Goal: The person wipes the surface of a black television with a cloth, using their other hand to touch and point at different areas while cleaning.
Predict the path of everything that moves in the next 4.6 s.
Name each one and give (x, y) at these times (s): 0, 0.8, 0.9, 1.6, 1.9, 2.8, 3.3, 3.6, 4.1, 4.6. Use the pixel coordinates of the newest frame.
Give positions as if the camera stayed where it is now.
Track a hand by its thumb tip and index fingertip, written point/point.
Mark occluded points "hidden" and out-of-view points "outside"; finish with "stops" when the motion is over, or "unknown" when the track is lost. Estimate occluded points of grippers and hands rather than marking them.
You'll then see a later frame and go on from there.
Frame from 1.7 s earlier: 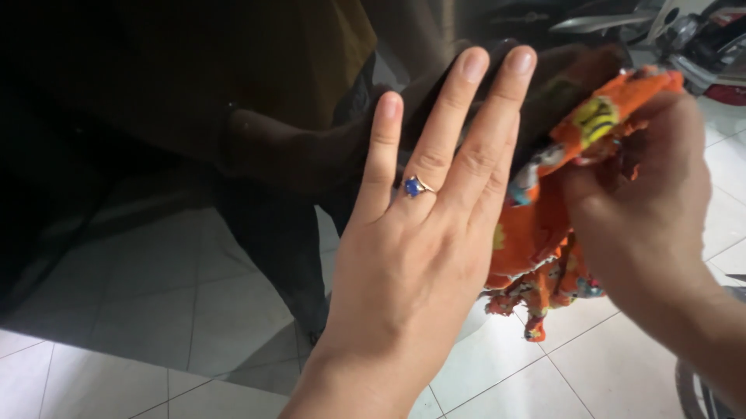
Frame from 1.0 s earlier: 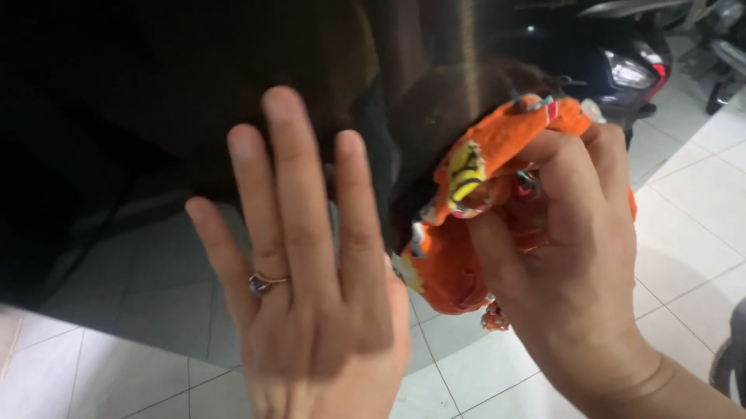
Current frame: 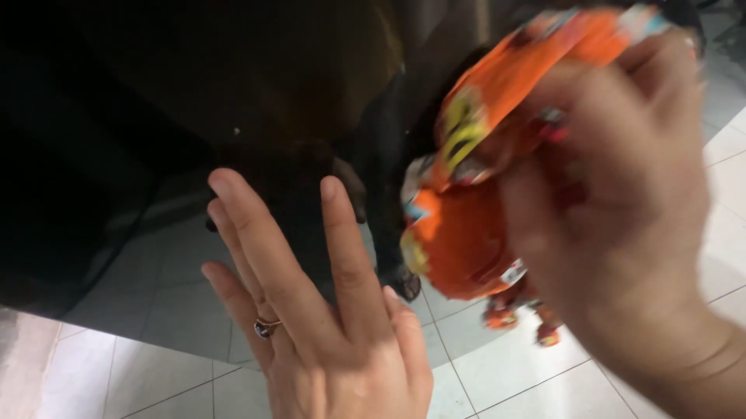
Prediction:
orange patterned cloth: (513, 157) (478, 211) (484, 193) (495, 226) (487, 220) (502, 208) (516, 190) (509, 204) (486, 210) (500, 189)
left hand: (363, 291)/(315, 185) (391, 279)/(348, 192) (367, 286)/(343, 188) (365, 292)/(361, 184) (378, 273)/(362, 173) (389, 256)/(369, 163) (380, 262)/(373, 165) (378, 267)/(374, 165) (371, 256)/(357, 170) (360, 266)/(353, 183)
right hand: (527, 144)/(512, 110) (444, 222)/(433, 187) (459, 192)/(437, 151) (463, 222)/(454, 204) (449, 203)/(442, 169) (465, 210)/(459, 157) (533, 168)/(543, 86) (520, 191)/(535, 128) (440, 220)/(431, 171) (500, 181)/(525, 96)

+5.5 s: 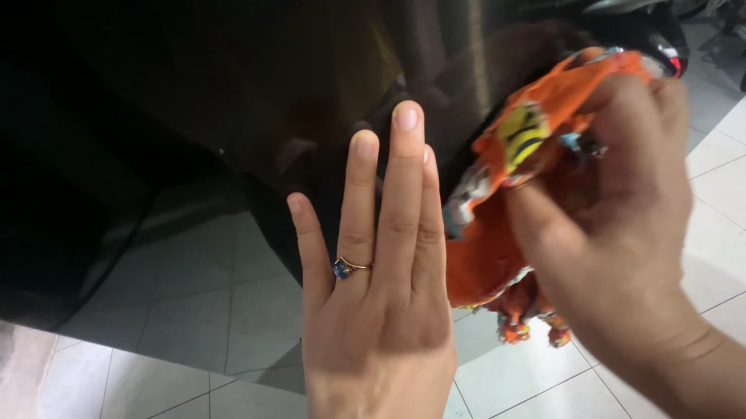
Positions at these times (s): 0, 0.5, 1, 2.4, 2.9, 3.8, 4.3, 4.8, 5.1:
orange patterned cloth: (542, 180) (515, 212) (529, 184) (515, 175) (531, 204) (547, 165) (511, 162) (539, 182) (497, 199)
left hand: (416, 235)/(411, 148) (397, 226)/(405, 137) (400, 222)/(408, 129) (376, 215)/(376, 117) (358, 213)/(371, 113) (360, 221)/(375, 123) (363, 217)/(373, 119) (354, 215)/(362, 121) (377, 224)/(370, 120)
right hand: (518, 163)/(542, 109) (515, 210)/(522, 158) (530, 168)/(538, 103) (521, 155)/(511, 117) (506, 196)/(502, 145) (546, 138)/(552, 105) (522, 101)/(529, 65) (535, 157)/(542, 124) (449, 198)/(438, 162)

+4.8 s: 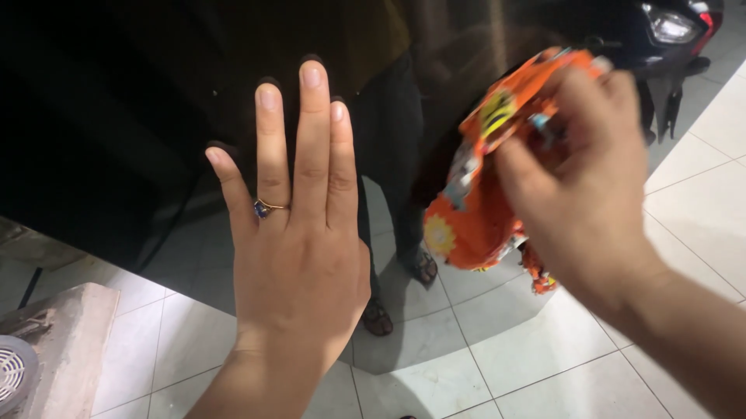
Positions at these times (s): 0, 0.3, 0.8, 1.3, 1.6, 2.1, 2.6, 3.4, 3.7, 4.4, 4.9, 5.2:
orange patterned cloth: (507, 161) (452, 175) (477, 148) (455, 197) (458, 170) (462, 204) (451, 170) (449, 196) (461, 171) (450, 183) (456, 196) (438, 215)
left hand: (329, 197)/(327, 107) (353, 205)/(333, 105) (327, 205)/(330, 106) (335, 190)/(327, 106) (321, 198)/(333, 106) (323, 194)/(328, 106) (324, 196)/(331, 104) (325, 194)/(333, 104) (320, 200)/(337, 105) (362, 217)/(351, 127) (343, 215)/(353, 147) (358, 219)/(363, 161)
right hand: (502, 136)/(507, 102) (409, 177)/(393, 141) (486, 120)/(486, 84) (427, 190)/(414, 157) (469, 135)/(468, 104) (438, 196)/(429, 169) (455, 137)/(447, 107) (436, 178)/(433, 153) (460, 136)/(462, 115) (436, 153)/(445, 133) (466, 155)/(477, 134) (431, 186)/(446, 172)

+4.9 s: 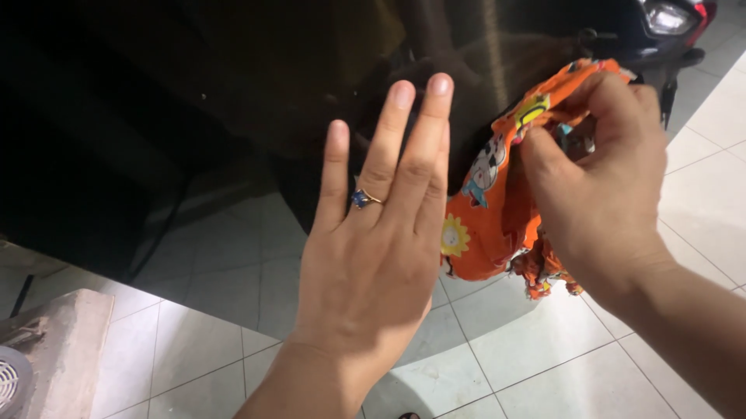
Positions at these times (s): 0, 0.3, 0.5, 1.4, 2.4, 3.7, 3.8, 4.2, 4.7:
orange patterned cloth: (522, 175) (500, 196) (498, 194) (515, 199) (509, 190) (499, 213) (507, 200) (547, 211) (506, 196)
left hand: (414, 195)/(433, 119) (429, 198)/(441, 135) (408, 210)/(438, 144) (411, 209)/(435, 147) (428, 206)/(441, 146) (420, 202)/(445, 135) (433, 206)/(443, 143) (423, 200)/(446, 137) (442, 210)/(446, 152)
right hand: (537, 130)/(548, 108) (494, 165)/(509, 150) (497, 155)/(514, 141) (523, 167)/(550, 137) (523, 143)/(559, 113) (514, 160)/(549, 129) (528, 137)/(567, 112) (583, 139)/(622, 127) (518, 117)/(559, 93)

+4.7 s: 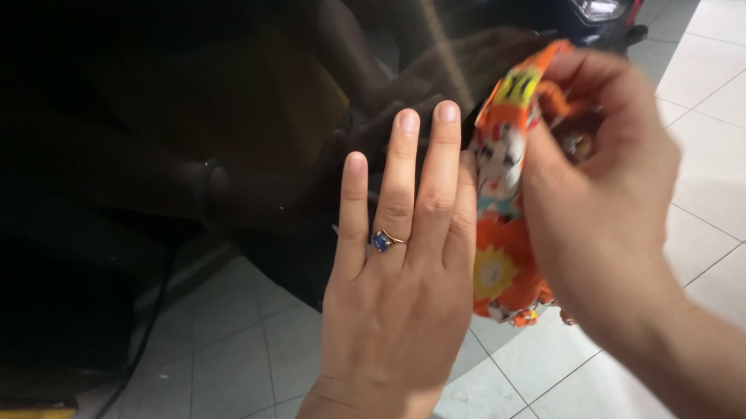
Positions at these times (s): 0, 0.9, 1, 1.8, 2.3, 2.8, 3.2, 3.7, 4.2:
orange patterned cloth: (519, 180) (504, 222) (511, 213) (519, 236) (536, 195) (530, 234) (523, 218) (555, 201) (520, 210)
left hand: (463, 209)/(454, 151) (460, 224)/(464, 174) (462, 228)/(471, 163) (451, 232)/(458, 191) (465, 221)/(471, 169) (471, 213)/(466, 166) (468, 225)/(470, 181) (485, 219)/(480, 165) (470, 233)/(485, 166)
right hand: (512, 103)/(543, 72) (501, 163)/(523, 134) (518, 149)/(539, 115) (522, 179)/(542, 155) (554, 119)/(576, 97) (546, 175)/(563, 159) (529, 154)/(549, 128) (580, 135)/(607, 115) (521, 172)/(558, 125)

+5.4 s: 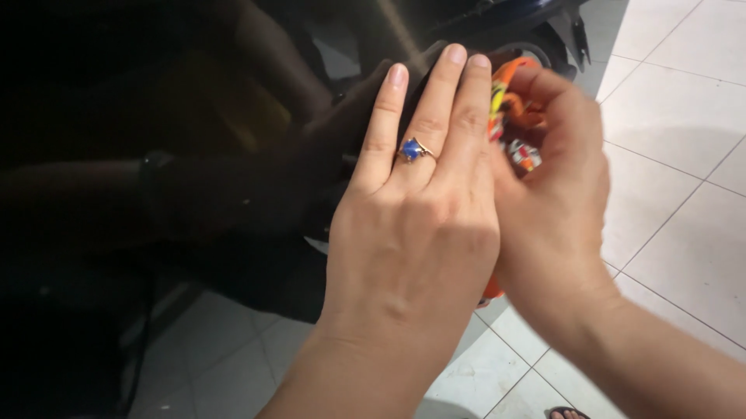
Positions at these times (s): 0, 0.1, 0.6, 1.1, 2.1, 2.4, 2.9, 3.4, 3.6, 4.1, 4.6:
orange patterned cloth: (508, 157) (513, 158) (495, 197) (506, 141) (490, 149) (505, 160) (473, 171) (506, 150) (504, 179) (493, 165) (537, 133)
left hand: (466, 179)/(468, 123) (465, 178)/(472, 114) (451, 204)/(437, 141) (437, 202)/(430, 153) (431, 199)/(428, 144) (427, 188)/(425, 137) (436, 193)/(422, 144) (438, 188)/(432, 137) (445, 197)/(437, 150) (454, 198)/(446, 145) (463, 186)/(441, 164)
right hand: (466, 130)/(515, 82) (507, 120)/(543, 69) (492, 150)/(527, 118) (515, 61)/(547, 29) (465, 133)/(491, 67) (512, 125)/(548, 71) (427, 177)/(467, 106) (511, 108)/(539, 53) (502, 139)/(541, 94) (479, 131)/(507, 83) (539, 77)/(579, 28)

